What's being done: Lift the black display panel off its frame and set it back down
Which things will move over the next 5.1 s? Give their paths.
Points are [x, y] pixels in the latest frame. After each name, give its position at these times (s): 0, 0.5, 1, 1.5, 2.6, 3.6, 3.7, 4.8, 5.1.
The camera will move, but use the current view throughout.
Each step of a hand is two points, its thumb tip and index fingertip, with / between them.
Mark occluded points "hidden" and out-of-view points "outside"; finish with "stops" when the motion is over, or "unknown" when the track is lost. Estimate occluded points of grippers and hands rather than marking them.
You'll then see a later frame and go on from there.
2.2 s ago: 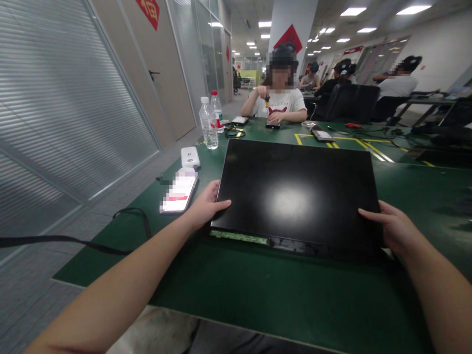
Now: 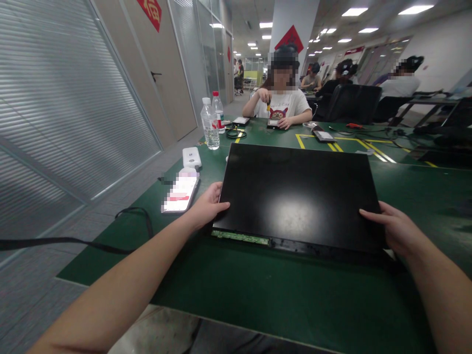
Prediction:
black display panel: [298, 197] [297, 196] [295, 197] [291, 199] [279, 193] [289, 203] stops
left hand: [233, 206]/[231, 186] [233, 206]/[230, 186] [234, 206]/[234, 186] [235, 205]/[236, 186] [218, 185]/[220, 170] [232, 197]/[232, 185] stops
right hand: [356, 214]/[358, 203] [355, 215]/[358, 199] [355, 212]/[369, 194] [365, 209]/[379, 193] [372, 198]/[367, 194] [362, 203]/[366, 200] [359, 204]/[364, 200] [361, 208]/[358, 206] [361, 209]/[358, 207]

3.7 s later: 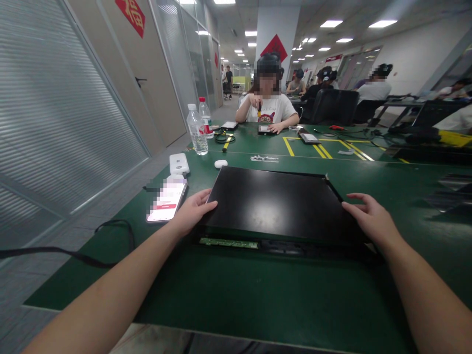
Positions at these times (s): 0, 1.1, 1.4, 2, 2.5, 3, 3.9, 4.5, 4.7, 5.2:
left hand: [221, 203]/[220, 191] [221, 204]/[221, 191] [221, 205]/[220, 190] [219, 204]/[219, 191] [219, 204]/[218, 190] [218, 205]/[216, 192] [220, 211]/[217, 199] [220, 212]/[218, 200] [222, 212]/[218, 195] [215, 236]/[226, 206]
right hand: [341, 202]/[346, 198] [343, 206]/[341, 204] [344, 207]/[341, 205] [345, 208]/[342, 208] stops

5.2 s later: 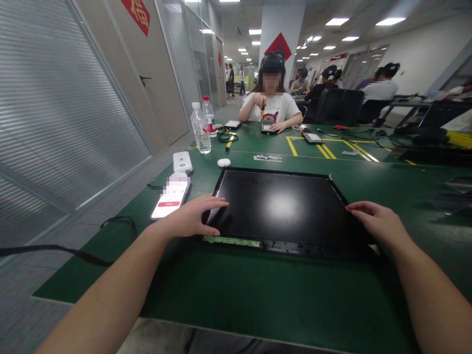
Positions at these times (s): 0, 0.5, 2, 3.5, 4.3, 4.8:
left hand: [218, 234]/[228, 205] [217, 233]/[228, 211] [213, 205]/[220, 200] [213, 198]/[221, 194] [216, 196]/[214, 186] [218, 197]/[221, 186]

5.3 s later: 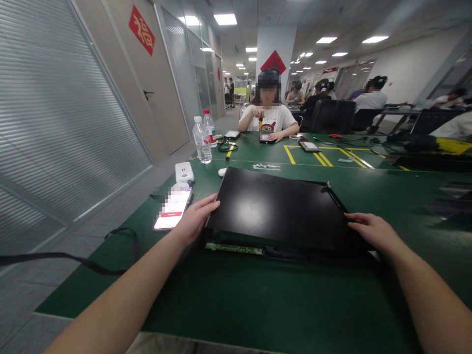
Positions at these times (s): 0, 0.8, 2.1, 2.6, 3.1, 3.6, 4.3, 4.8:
black display panel: [277, 208] [277, 205] [372, 189] [385, 194] [397, 199] [391, 201] [385, 200] [383, 200]
left hand: [220, 204]/[223, 193] [224, 204]/[224, 188] [226, 220]/[230, 206] [227, 225]/[231, 213] stops
right hand: [348, 223]/[343, 217] [352, 215]/[347, 209] [403, 207]/[413, 209] unknown

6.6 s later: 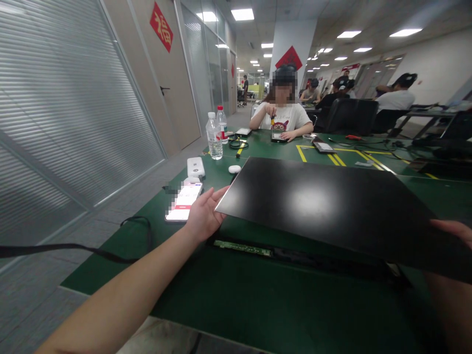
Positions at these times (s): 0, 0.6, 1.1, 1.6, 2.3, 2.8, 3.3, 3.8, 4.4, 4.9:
black display panel: [321, 205] [302, 205] [274, 202] [284, 208] [289, 211] [290, 213] stops
left hand: [215, 189]/[232, 187] [215, 190]/[220, 186] [205, 187]/[212, 179] [221, 195]/[228, 180] [231, 203]/[237, 188] [232, 204]/[237, 190] [233, 203]/[237, 191] [231, 203]/[231, 192] stops
right hand: [424, 228]/[435, 221] [386, 222]/[381, 214] [374, 217]/[363, 206] [374, 217]/[374, 211] [375, 218]/[378, 214] [367, 219]/[369, 214] [364, 220]/[367, 218] [364, 222]/[366, 220] [366, 223]/[365, 222] [364, 224]/[361, 223]

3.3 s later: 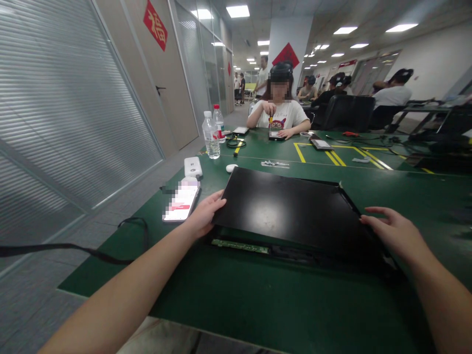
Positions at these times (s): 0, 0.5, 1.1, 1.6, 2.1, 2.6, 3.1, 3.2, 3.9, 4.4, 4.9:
right hand: [361, 216]/[364, 213] [361, 217]/[363, 215] [363, 218]/[362, 218] [361, 219]/[358, 219] [363, 219]/[359, 219] [362, 220]/[356, 220] [363, 219]/[359, 220] stops

